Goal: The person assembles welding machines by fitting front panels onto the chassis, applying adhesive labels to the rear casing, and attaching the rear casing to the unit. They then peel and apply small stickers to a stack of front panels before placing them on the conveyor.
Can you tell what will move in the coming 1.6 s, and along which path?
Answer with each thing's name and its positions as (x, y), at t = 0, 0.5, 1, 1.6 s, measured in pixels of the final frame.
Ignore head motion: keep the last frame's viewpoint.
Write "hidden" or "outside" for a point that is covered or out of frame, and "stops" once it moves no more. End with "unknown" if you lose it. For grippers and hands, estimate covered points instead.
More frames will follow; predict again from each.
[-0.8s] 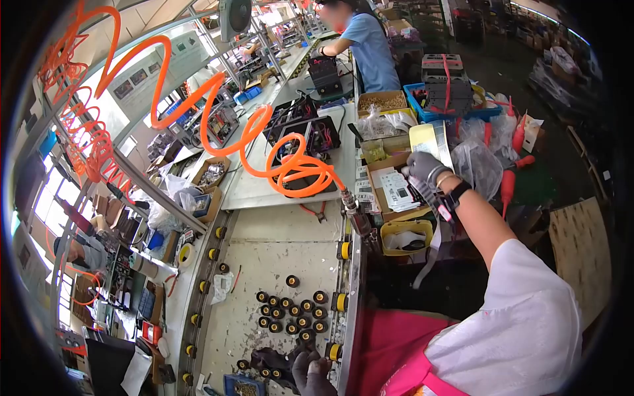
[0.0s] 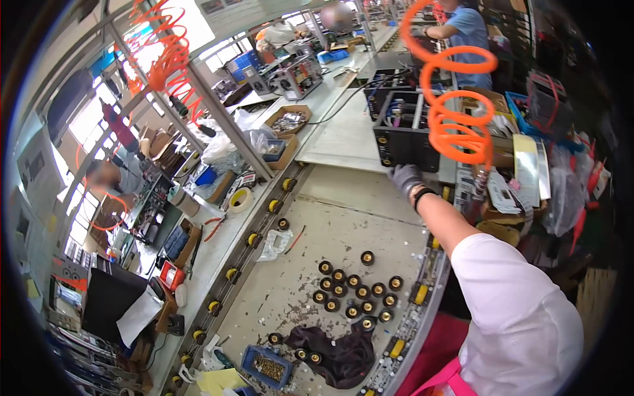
pale grey conveyor pallet board: hidden hidden (351, 204) outside
black open welding machine chassis: hidden hidden (383, 212) outside
black open welding machine chassis with looped cable: hidden hidden (368, 139) outside

